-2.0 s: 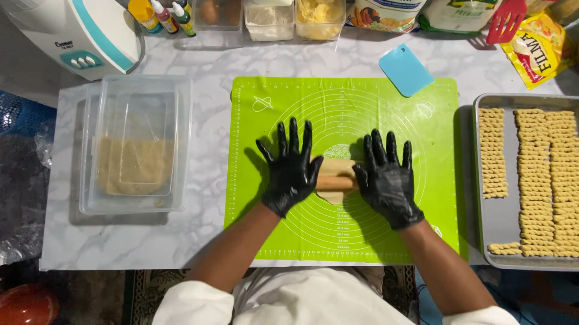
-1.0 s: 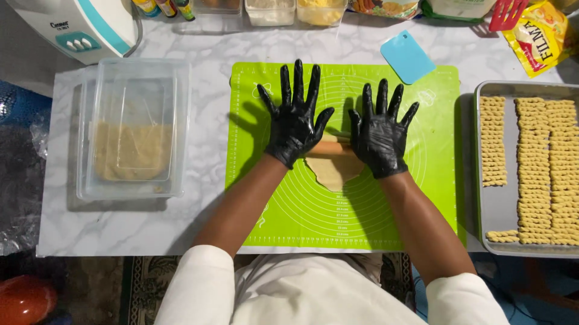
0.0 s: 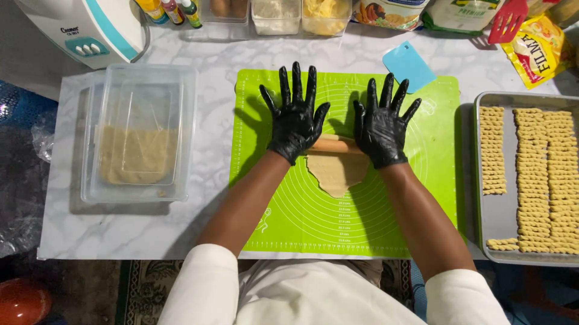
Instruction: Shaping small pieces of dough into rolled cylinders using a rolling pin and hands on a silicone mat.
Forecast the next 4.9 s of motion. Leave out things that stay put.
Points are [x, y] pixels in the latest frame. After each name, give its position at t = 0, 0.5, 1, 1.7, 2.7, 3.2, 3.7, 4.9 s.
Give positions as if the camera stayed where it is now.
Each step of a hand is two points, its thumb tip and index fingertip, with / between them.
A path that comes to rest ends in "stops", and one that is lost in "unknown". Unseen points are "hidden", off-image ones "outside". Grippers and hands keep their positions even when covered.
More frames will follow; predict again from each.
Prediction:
wooden rolling pin: [337, 145] [341, 140] [341, 121] [342, 141] [343, 170] [343, 187] [340, 181] [347, 138]
left hand: [334, 110]/[320, 75] [334, 118]/[329, 87] [341, 78]/[324, 51] [325, 137]/[318, 104] [325, 166]/[321, 133] [324, 206]/[327, 171] [328, 205]/[329, 170] [335, 119]/[332, 83]
right hand: [357, 107]/[371, 82] [359, 121]/[369, 93] [360, 82]/[373, 67] [361, 145]/[363, 119] [361, 172]/[367, 141] [365, 198]/[366, 173] [364, 191]/[365, 172] [368, 113]/[371, 85]

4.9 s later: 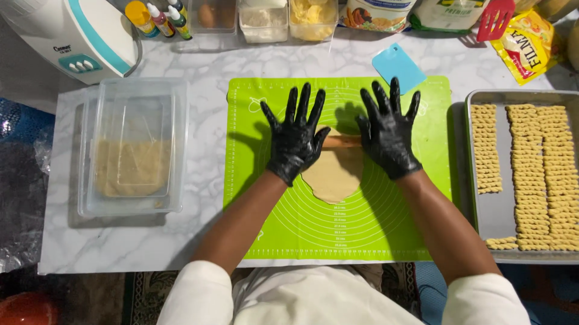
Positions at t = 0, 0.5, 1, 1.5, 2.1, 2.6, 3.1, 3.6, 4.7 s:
wooden rolling pin: [340, 142] [335, 123] [336, 134] [344, 144] [342, 203] [341, 157] [338, 173] [337, 184] [340, 204]
small piece of beige dough: [333, 165] [331, 163] [332, 164] [333, 169] [335, 175] [332, 177] [336, 176] [336, 175] [331, 179]
left hand: [327, 123]/[322, 88] [326, 93]/[315, 62] [317, 117]/[311, 87] [313, 135]/[305, 111] [316, 179]/[304, 156] [317, 142]/[311, 113] [324, 162]/[316, 126] [323, 191]/[311, 156] [323, 234]/[318, 198]
right hand: [360, 116]/[362, 87] [352, 99]/[353, 74] [354, 121]/[357, 93] [362, 152]/[361, 133] [364, 209]/[371, 199] [357, 152]/[361, 139] [356, 167]/[360, 130] [356, 188]/[362, 157] [373, 206]/[360, 195]

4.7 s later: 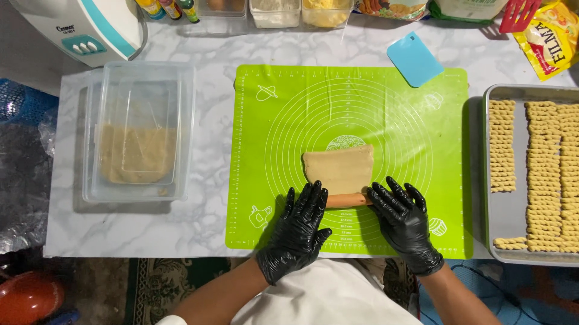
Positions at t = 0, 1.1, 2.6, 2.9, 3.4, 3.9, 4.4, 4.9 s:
wooden rolling pin: [348, 200] [347, 160] [373, 127] stops
small piece of beige dough: [339, 173] [343, 179] [344, 183] [344, 185] [340, 194] [343, 202] [330, 183] [331, 167]
left hand: [329, 229]/[325, 193] [324, 147]/[314, 111] [333, 168]/[338, 158] [332, 176]/[333, 156] [333, 192]/[335, 177] [331, 211]/[332, 196] [333, 193]/[328, 150] [339, 180]/[341, 154]
right hand: [381, 203]/[368, 191] [372, 167]/[372, 144] [363, 170]/[356, 164] [357, 171]/[353, 156] [355, 186]/[351, 177] [359, 206]/[361, 196] [347, 186]/[345, 176] [332, 184]/[342, 163]

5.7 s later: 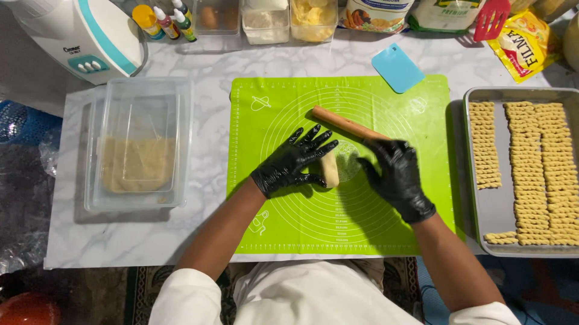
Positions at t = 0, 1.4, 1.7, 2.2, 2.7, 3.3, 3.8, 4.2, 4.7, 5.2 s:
wooden rolling pin: [360, 132] [339, 178] [336, 178] [338, 200] [337, 210] [334, 190] [337, 210] [333, 181] [333, 162] [332, 145]
small piece of beige dough: [329, 168] [329, 173] [329, 172] [330, 179] [330, 182] [332, 174] [332, 182] [331, 183] [331, 177] [331, 172]
left hand: [326, 183]/[334, 145] [317, 176]/[310, 144] [314, 157]/[302, 130] [317, 201]/[312, 169] [318, 203]/[311, 170] [312, 167]/[303, 131] [315, 211]/[315, 178] [317, 170]/[316, 136] [316, 150]/[313, 114] [321, 129]/[316, 97]
right hand: [357, 162]/[360, 142] [350, 186]/[351, 166] [352, 162]/[354, 141] [351, 207]/[358, 189] [352, 204]/[355, 180] [354, 173]/[357, 146] [348, 220]/[355, 200] [345, 172]/[350, 140] [347, 152]/[356, 125] [345, 129]/[353, 101]

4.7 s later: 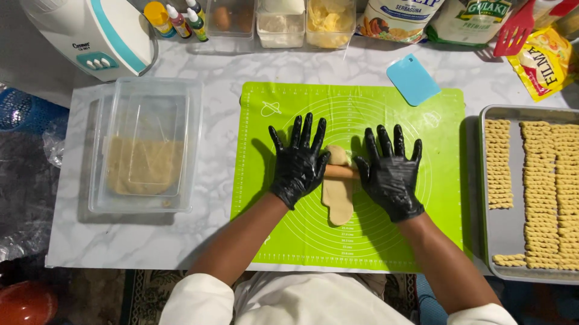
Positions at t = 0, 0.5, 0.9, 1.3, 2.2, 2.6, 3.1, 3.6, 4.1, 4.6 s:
wooden rolling pin: [342, 172] [341, 154] [341, 147] [343, 136] [346, 120] [370, 119] [395, 113] stops
small piece of beige dough: [338, 185] [339, 181] [339, 177] [339, 171] [338, 164] [339, 164] [336, 174] [336, 185] [339, 190] [340, 202]
left hand: [325, 158]/[325, 122] [332, 138]/[328, 104] [329, 129]/[327, 97] [333, 120]/[328, 86] [332, 96]/[318, 67] [322, 89]/[318, 73] [344, 148]/[341, 145] [345, 172]/[348, 158] [341, 184]/[346, 164] [341, 205]/[344, 180]
right hand: [356, 162]/[367, 135] [356, 139]/[366, 110] [352, 133]/[365, 105] [355, 124]/[365, 95] [364, 102]/[368, 83] [381, 136]/[391, 122] [401, 136]/[413, 122] stops

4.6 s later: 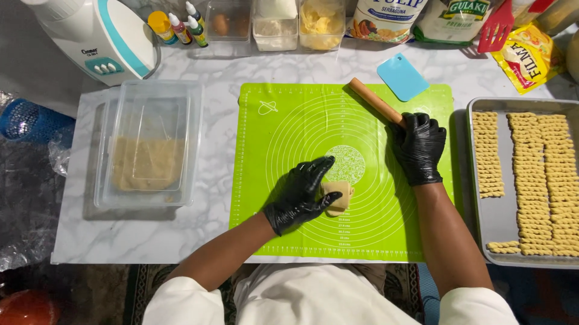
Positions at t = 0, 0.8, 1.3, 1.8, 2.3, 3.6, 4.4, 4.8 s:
wooden rolling pin: [384, 107] [378, 109] [345, 138] [341, 148] [340, 161] [338, 158] [341, 136] [341, 126]
small piece of beige dough: [337, 197] [335, 146] [337, 147] [339, 150] [338, 155] [339, 159] [338, 154] [337, 152]
left hand: [336, 196]/[338, 172] [338, 144]/[335, 118] [332, 120]/[320, 100] [328, 137]/[326, 110] [322, 149]/[319, 123] [323, 152]/[322, 120] [329, 120]/[324, 91] [330, 113]/[327, 81]
right hand: [391, 127]/[404, 117] [391, 129]/[396, 116] [357, 137]/[360, 120] [357, 149]/[358, 126] [357, 159]/[359, 130] [354, 156]/[366, 126] [356, 132]/[364, 105] [359, 110]/[363, 85]

